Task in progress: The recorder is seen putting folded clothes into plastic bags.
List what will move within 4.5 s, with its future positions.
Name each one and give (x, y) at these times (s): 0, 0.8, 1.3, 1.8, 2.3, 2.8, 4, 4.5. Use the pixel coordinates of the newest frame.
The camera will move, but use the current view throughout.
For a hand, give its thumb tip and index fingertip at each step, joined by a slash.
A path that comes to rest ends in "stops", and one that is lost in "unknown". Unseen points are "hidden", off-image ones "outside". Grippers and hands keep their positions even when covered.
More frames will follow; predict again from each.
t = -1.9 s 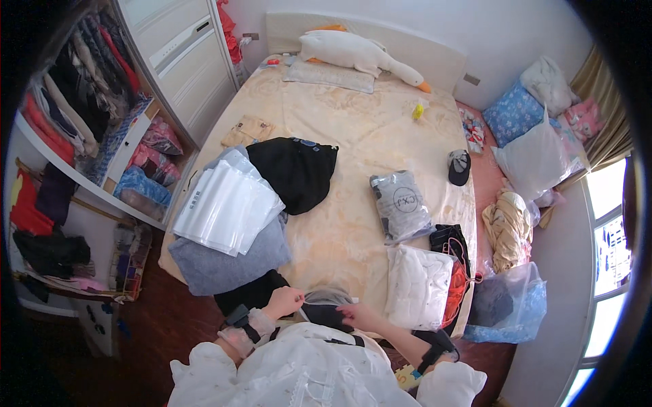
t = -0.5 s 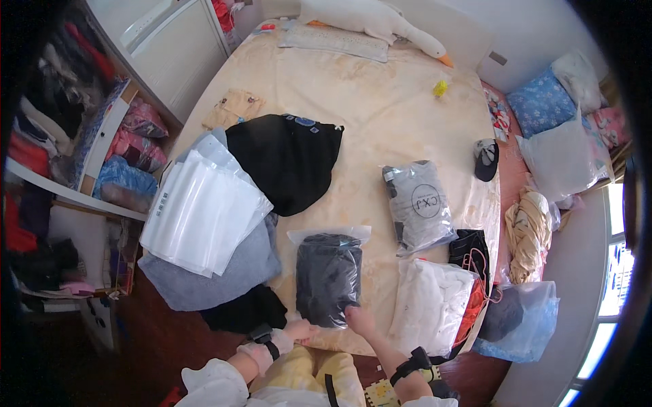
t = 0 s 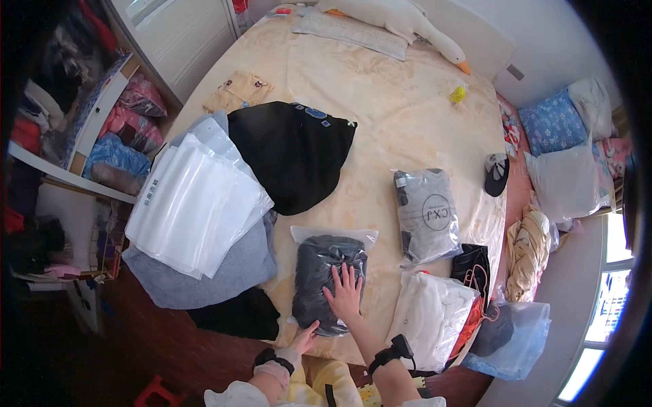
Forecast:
clear plastic bag with dark folded garment: (330, 282) (331, 279) (333, 268) (336, 256) (337, 252) (337, 253) (341, 246) (342, 246)
left hand: (317, 322)/(316, 318) (311, 328)/(312, 326) (311, 313)/(308, 309) (316, 303)/(314, 306) (329, 307)/(326, 303) (328, 301)/(331, 298) (297, 312)/(298, 312) (361, 273)/(372, 254)
right hand: (324, 288)/(335, 266) (320, 342)/(324, 327) (323, 317)/(332, 305) (315, 284)/(328, 263) (318, 247)/(329, 225) (323, 251)/(337, 231) (330, 291)/(326, 275) (332, 299)/(325, 283)

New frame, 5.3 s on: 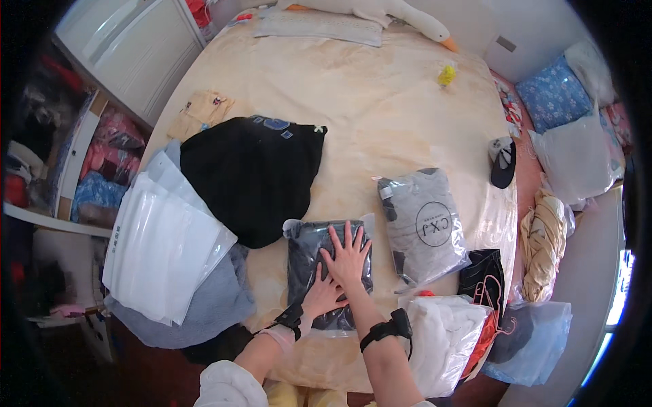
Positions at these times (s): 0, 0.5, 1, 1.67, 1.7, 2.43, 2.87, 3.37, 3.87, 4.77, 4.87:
clear plastic bag with dark folded garment: (328, 276) (329, 277) (325, 280) (335, 276) (332, 274) (315, 269) (322, 273) (327, 272) (327, 271) (334, 272) (340, 273)
left hand: (348, 303)/(350, 281) (349, 305)/(352, 287) (324, 336)/(336, 309) (338, 335)/(348, 318) (339, 341)/(347, 327) (344, 321)/(348, 318) (364, 330)/(366, 328) (369, 328)/(371, 329) (364, 327)/(367, 328) (332, 329)/(332, 331) (333, 330)/(333, 333)
right hand: (324, 251)/(332, 228) (325, 252)/(336, 229) (326, 271)/(341, 243) (379, 317)/(387, 310) (376, 317)/(382, 312) (362, 323)/(361, 326) (365, 324)/(364, 327) (370, 323)/(368, 328) (371, 324)/(370, 326) (379, 319)/(380, 322) (383, 320)/(383, 323)

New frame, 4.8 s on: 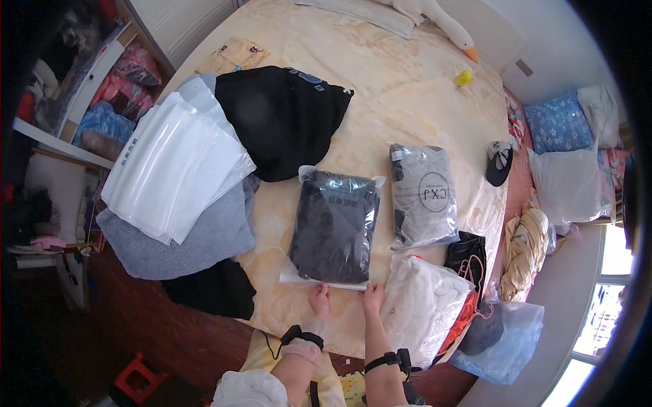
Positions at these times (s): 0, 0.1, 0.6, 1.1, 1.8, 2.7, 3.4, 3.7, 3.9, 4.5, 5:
clear plastic bag with dark folded garment: (334, 228) (339, 229) (324, 248) (321, 249) (322, 251) (322, 253) (324, 253) stops
left hand: (324, 283)/(324, 285) (325, 284)/(325, 286) (276, 275)/(277, 278) (327, 259)/(317, 235) (328, 266)/(320, 243) (312, 268)/(303, 243) (302, 268)/(300, 250) (279, 282)/(280, 286) (286, 275)/(288, 280) (281, 275)/(283, 277) (280, 283)/(283, 285)
right hand: (369, 282)/(368, 286) (371, 285)/(371, 288) (315, 314)/(311, 316) (326, 237)/(334, 216) (325, 244)/(336, 225) (331, 241)/(342, 217) (300, 257)/(298, 237) (300, 257)/(299, 237) (306, 257)/(304, 237) (303, 259)/(299, 241) (311, 316)/(314, 314)

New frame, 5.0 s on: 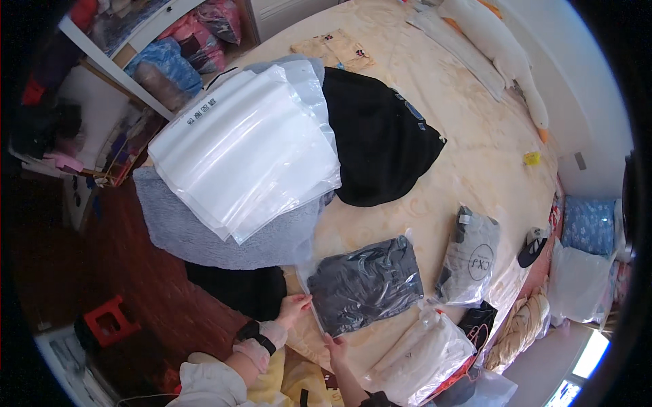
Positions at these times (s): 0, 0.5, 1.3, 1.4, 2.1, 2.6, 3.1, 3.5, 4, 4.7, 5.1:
left hand: (311, 297)/(311, 299) (295, 283)/(295, 283) (372, 291)/(382, 274) (371, 291)/(381, 275) (362, 292)/(371, 276) (371, 287)/(381, 268) (337, 327)/(351, 295) (333, 329)/(343, 298) (330, 332)/(342, 303) (342, 313)/(351, 285) (350, 299)/(337, 282)
right hand: (327, 335)/(329, 333) (336, 341)/(339, 344) (380, 280)/(396, 269) (378, 281)/(393, 270) (370, 282)/(387, 270) (380, 276)/(401, 267) (379, 266)/(399, 253) (371, 269)/(389, 255) (368, 273)/(386, 258) (401, 271)/(413, 262) (456, 286)/(438, 288)

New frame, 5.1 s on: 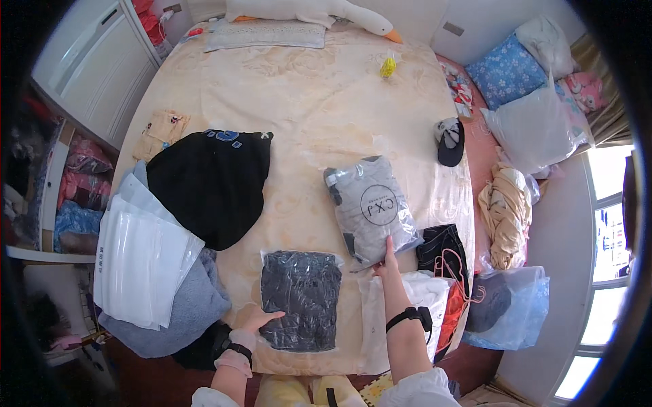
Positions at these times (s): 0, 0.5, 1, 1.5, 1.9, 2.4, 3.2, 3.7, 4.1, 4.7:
clear plastic bag with dark folded garment: (301, 301) (289, 249) (357, 215) hidden hidden hidden hidden hidden hidden hidden
CXJ plastic bag with grey garment: (371, 210) (376, 197) (417, 193) (382, 215) (388, 213) (380, 214) (382, 215) (384, 214) (383, 214) (375, 214)
left hand: (284, 315)/(271, 307) (277, 263)/(267, 251) (362, 226)/(345, 213) (352, 194)/(356, 201) (356, 196)/(337, 195) (382, 212)/(381, 189) (387, 211)/(386, 188) (341, 268)/(339, 268) (343, 268)/(339, 268) (318, 260)/(316, 260)
right hand: (387, 236)/(378, 246) (397, 224)/(385, 222) (429, 232)/(417, 225) (378, 259)/(380, 258) (394, 265)/(394, 265) (386, 213)/(400, 198) (390, 214)/(402, 199) (353, 279)/(350, 282) (346, 270)/(345, 274) (354, 271)/(353, 275)

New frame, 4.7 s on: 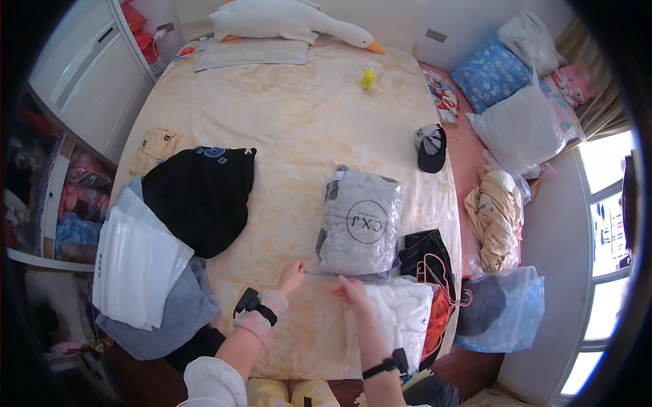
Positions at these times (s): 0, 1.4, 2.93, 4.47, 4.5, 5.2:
CXJ plastic bag with grey garment: (360, 223) (280, 275) (285, 272) (281, 269) stops
left hand: (304, 267)/(302, 267) (285, 295)/(269, 275) (294, 312)/(272, 284) (291, 311)/(263, 283) stops
right hand: (339, 278)/(338, 282) (278, 253)/(283, 231) (278, 254)/(289, 232) (299, 250)/(315, 233) stops

